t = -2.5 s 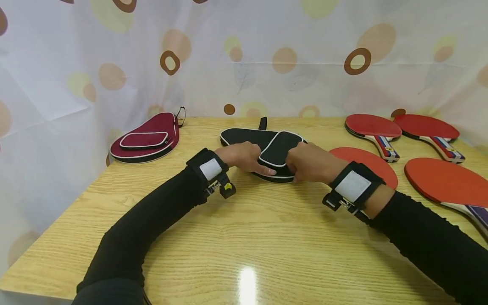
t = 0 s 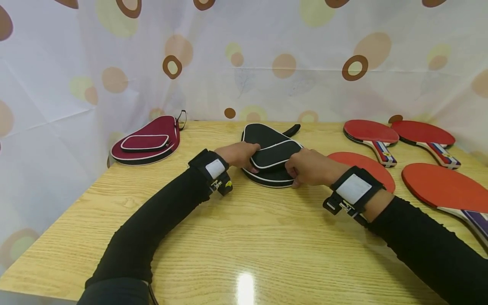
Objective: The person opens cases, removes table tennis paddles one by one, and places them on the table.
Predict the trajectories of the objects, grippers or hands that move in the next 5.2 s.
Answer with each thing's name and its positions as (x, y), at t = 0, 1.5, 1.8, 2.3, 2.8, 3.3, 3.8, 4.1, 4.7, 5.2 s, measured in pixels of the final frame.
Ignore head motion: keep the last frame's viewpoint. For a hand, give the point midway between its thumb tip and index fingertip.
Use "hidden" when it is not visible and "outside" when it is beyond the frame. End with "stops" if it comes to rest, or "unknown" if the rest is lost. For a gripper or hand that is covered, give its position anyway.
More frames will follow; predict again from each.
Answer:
left hand: (264, 162) (259, 159) (260, 156) (261, 154) (260, 152) (263, 152) (283, 172) (283, 173) (282, 168) (280, 164)
right hand: (298, 183) (289, 185) (286, 186) (285, 186) (283, 186) (287, 186) (291, 172) (291, 172) (289, 167) (288, 163)

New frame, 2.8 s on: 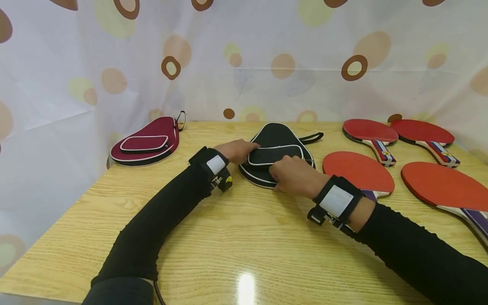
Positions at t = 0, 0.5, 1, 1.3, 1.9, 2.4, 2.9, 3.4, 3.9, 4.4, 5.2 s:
black paddle case with white trim: (275, 155) (277, 155) (276, 153) (275, 154) (274, 149) (273, 146) (272, 144) (272, 143) (272, 143) (272, 143) (262, 143)
left hand: (260, 152) (262, 152) (282, 172) (282, 173) (281, 168) (280, 164) unknown
right hand: (282, 186) (287, 186) (290, 172) (291, 172) (288, 167) (287, 163) (286, 160) (287, 158) (301, 155) stops

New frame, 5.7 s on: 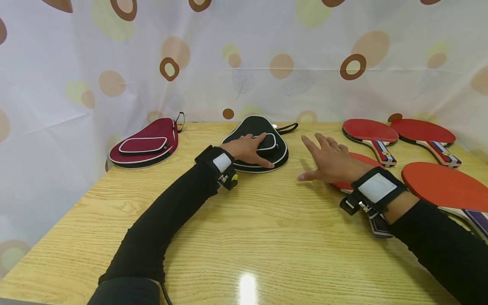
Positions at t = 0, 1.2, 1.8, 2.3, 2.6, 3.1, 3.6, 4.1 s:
black paddle case with white trim: (255, 144) hidden hidden (234, 143) (232, 143) (227, 143) (223, 143) (219, 143)

